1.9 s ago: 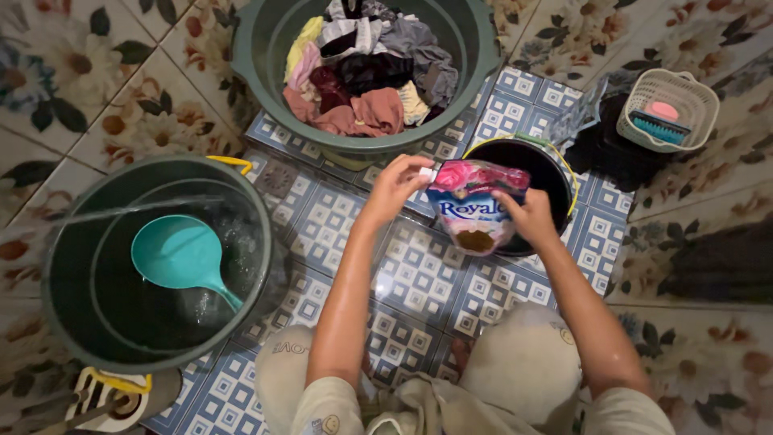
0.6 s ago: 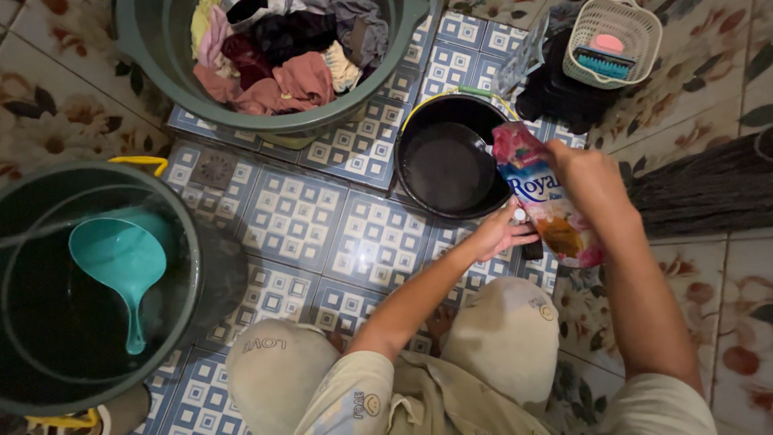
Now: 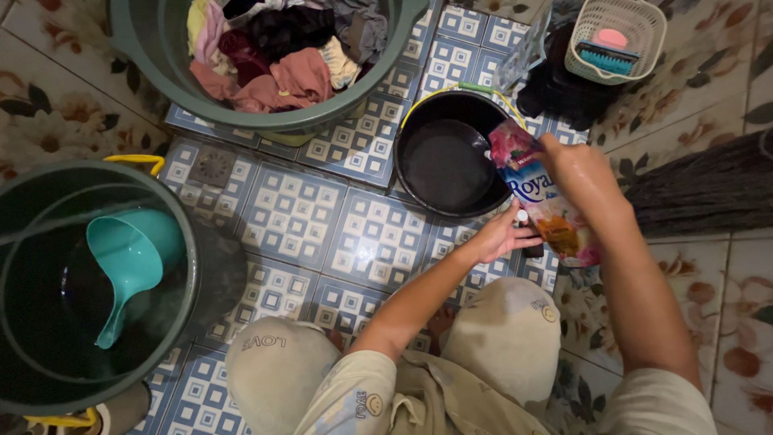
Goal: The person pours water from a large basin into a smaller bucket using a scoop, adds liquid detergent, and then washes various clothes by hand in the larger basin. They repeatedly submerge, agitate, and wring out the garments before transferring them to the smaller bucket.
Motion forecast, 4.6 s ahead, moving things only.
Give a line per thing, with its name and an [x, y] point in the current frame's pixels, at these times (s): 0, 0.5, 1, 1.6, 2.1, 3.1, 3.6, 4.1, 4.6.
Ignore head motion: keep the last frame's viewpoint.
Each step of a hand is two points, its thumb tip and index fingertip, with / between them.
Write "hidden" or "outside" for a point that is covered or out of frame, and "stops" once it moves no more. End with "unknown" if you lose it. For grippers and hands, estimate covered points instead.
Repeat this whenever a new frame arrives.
Royale detergent pouch: [540, 195] [537, 193] [534, 192] [535, 193] [525, 184] [509, 188] [511, 186] [517, 193] [517, 199]
small white pouch cap: [522, 216] [521, 216] [520, 216] [520, 216] [467, 170] [463, 140] [472, 132] [476, 141] [480, 148]
left hand: [515, 199]/[534, 201] [513, 201]/[532, 202] [512, 199]/[532, 204] [513, 200]/[534, 204] [460, 161]/[473, 166] [456, 135]/[458, 125] [466, 139]/[468, 126] [470, 140]/[474, 124] [478, 142]/[480, 116]
right hand: [539, 157]/[550, 150] [530, 157]/[541, 146] [529, 156]/[539, 145] [527, 157]/[539, 147] [544, 168]/[553, 161] [528, 177]/[534, 166] [533, 177]/[541, 168] [540, 180]/[545, 172] [542, 187]/[546, 179]

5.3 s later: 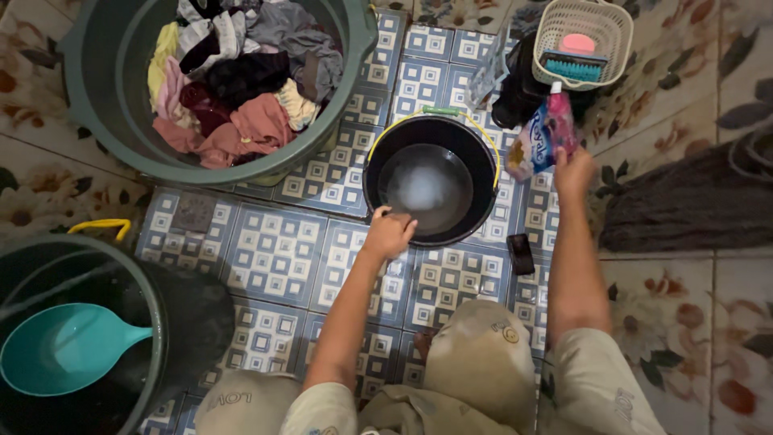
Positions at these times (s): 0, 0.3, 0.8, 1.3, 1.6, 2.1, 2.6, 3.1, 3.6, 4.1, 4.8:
small white pouch cap: [556, 88] [571, 84] [571, 84] [571, 84] [571, 84] [571, 84] [571, 84] [571, 84] [571, 84] [571, 84] hidden
salmon pink garment: [250, 130] [250, 130] [250, 130] [250, 130] [250, 130] [250, 130] [250, 130] [250, 130] [250, 130] [250, 130] [269, 146]
left hand: [418, 226]/[408, 227] [428, 257]/[409, 235] [429, 261]/[407, 237] [432, 262]/[408, 240] [434, 261]/[410, 233] [432, 262]/[407, 239] [433, 260]/[408, 241] [436, 265]/[414, 236] [431, 266]/[411, 232] [429, 258]/[412, 230] [232, 158]/[202, 108]
right hand: [561, 144]/[570, 145] [466, 187]/[462, 180] [435, 191]/[435, 182] [423, 197]/[419, 189] [428, 227]/[430, 219] [417, 176]/[425, 160] [404, 222]/[397, 219] [416, 174]/[401, 169] [446, 183]/[447, 188] [417, 173]/[412, 161] [280, 127]/[286, 103]

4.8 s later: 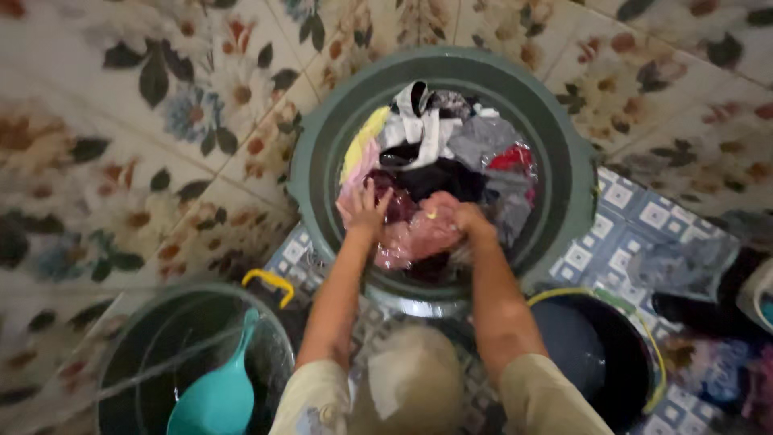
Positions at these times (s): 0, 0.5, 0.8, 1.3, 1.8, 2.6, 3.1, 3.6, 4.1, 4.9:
salmon pink garment: [420, 230] [444, 223] [436, 220] [439, 207] [440, 188] [448, 153] [457, 158] [449, 172] stops
black garment: [440, 180] [440, 180] [440, 180] [449, 157] [415, 195] [438, 157] [451, 157] [438, 169] stops
white and grey garment with black trim: [414, 133] [414, 133] [414, 133] [389, 146] [387, 195] [432, 231] [442, 214] [425, 200] [428, 193] [410, 185]
left hand: [396, 244]/[394, 188] [429, 246]/[435, 207] [430, 247]/[437, 217] [430, 172]/[432, 145] [423, 250]/[420, 246] [434, 212]/[425, 201] [444, 239]/[438, 230] [372, 178]/[366, 159] [397, 194]/[397, 185] [319, 129]/[327, 136]
right hand: [439, 218]/[453, 195] [461, 186]/[464, 191] [443, 215]/[457, 187] [443, 211]/[442, 197] [461, 200]/[454, 176] [443, 191]/[439, 174] [463, 187]/[455, 164] [441, 223]/[427, 196] [449, 220]/[440, 197] [500, 172]/[496, 165]

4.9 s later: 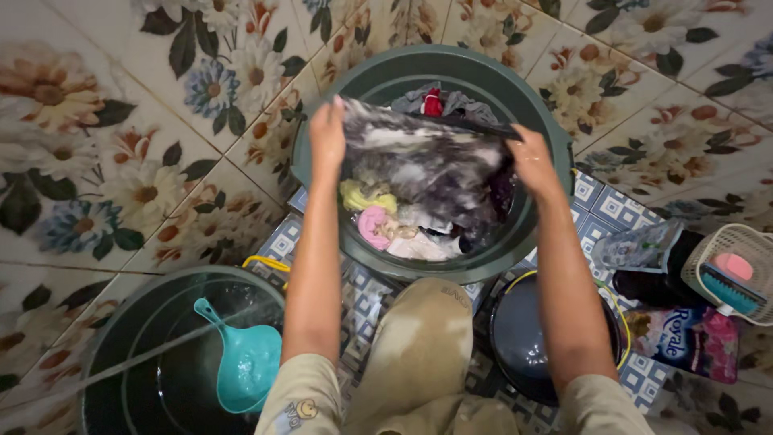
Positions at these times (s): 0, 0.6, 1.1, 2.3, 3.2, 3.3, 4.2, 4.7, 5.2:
black and white mottled garment: [425, 163] [425, 199] [432, 193] [469, 173] [475, 177] [478, 180] [465, 160] [548, 243] [539, 313]
left hand: [339, 98]/[342, 108] [414, 228]/[408, 198] [423, 219]/[415, 188] [463, 172]/[464, 145] [474, 168]/[478, 177] [486, 172]/[486, 179] [485, 180]/[478, 177] [531, 247]/[524, 218] [407, 205]/[397, 201]
right hand: [503, 139]/[498, 135] [435, 213]/[428, 185] [440, 188]/[439, 180] [483, 161]/[472, 159] [495, 147]/[477, 133] [502, 158]/[482, 134] [454, 139]/[464, 136] [541, 215]/[539, 218] [547, 223]/[549, 221]

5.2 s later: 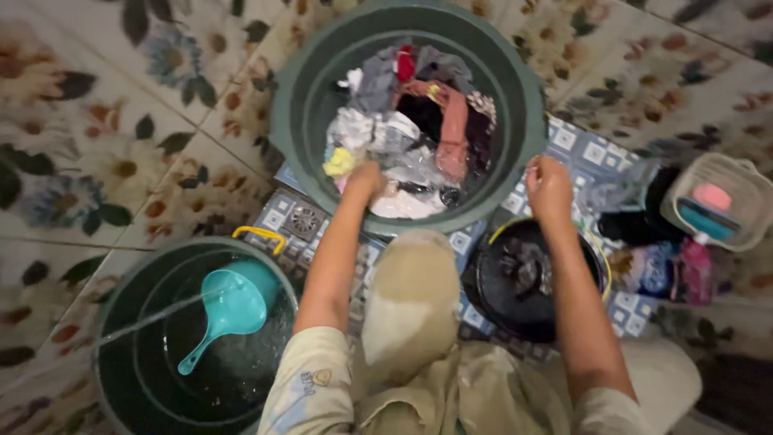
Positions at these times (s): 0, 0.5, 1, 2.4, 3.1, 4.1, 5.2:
grey and white patterned garment: hidden hidden hidden hidden [412, 175] [377, 84] [411, 170]
white and grey garment with black trim: [380, 138] [388, 136] [394, 139] [405, 156] hidden [416, 174] [416, 174]
left hand: [387, 177]/[377, 174] [382, 146]/[374, 123] [382, 121]/[386, 119] [399, 201]/[397, 188] [390, 138]/[379, 124] [316, 42]/[332, 27] [399, 177]/[395, 152]
right hand: [522, 177]/[525, 175] [463, 170]/[470, 165] [465, 176]/[475, 170] [424, 181]/[424, 166] [436, 194]/[431, 184] [424, 110]/[417, 71] [408, 195]/[407, 147]

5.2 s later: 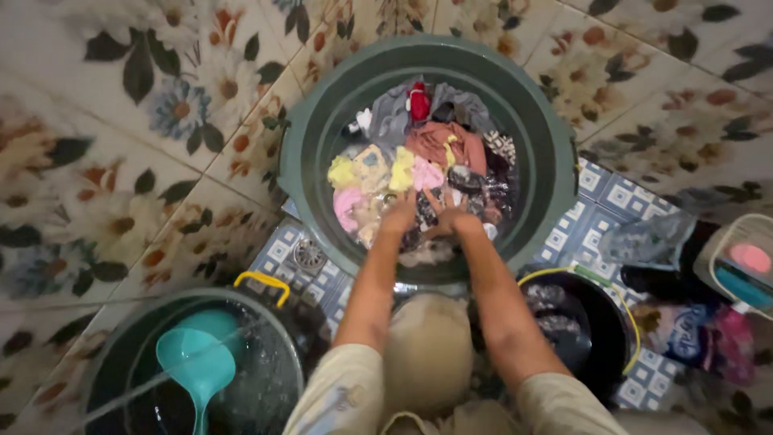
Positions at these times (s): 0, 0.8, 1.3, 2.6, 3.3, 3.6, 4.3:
grey and white patterned garment: [429, 215] [439, 201] [436, 192] [480, 176] [455, 173] [529, 219] [541, 336]
left hand: [415, 220]/[413, 193] [443, 184]/[439, 172] [426, 160]/[454, 176] [466, 161]/[485, 175] [484, 206]/[475, 186] [539, 256]/[529, 220] [490, 207]/[486, 197]
right hand: [424, 243]/[426, 192] [437, 209]/[433, 192] [464, 201]/[444, 170] [488, 152]/[489, 117] [440, 165]/[446, 153] [523, 200]/[521, 199] [512, 357]/[504, 330]

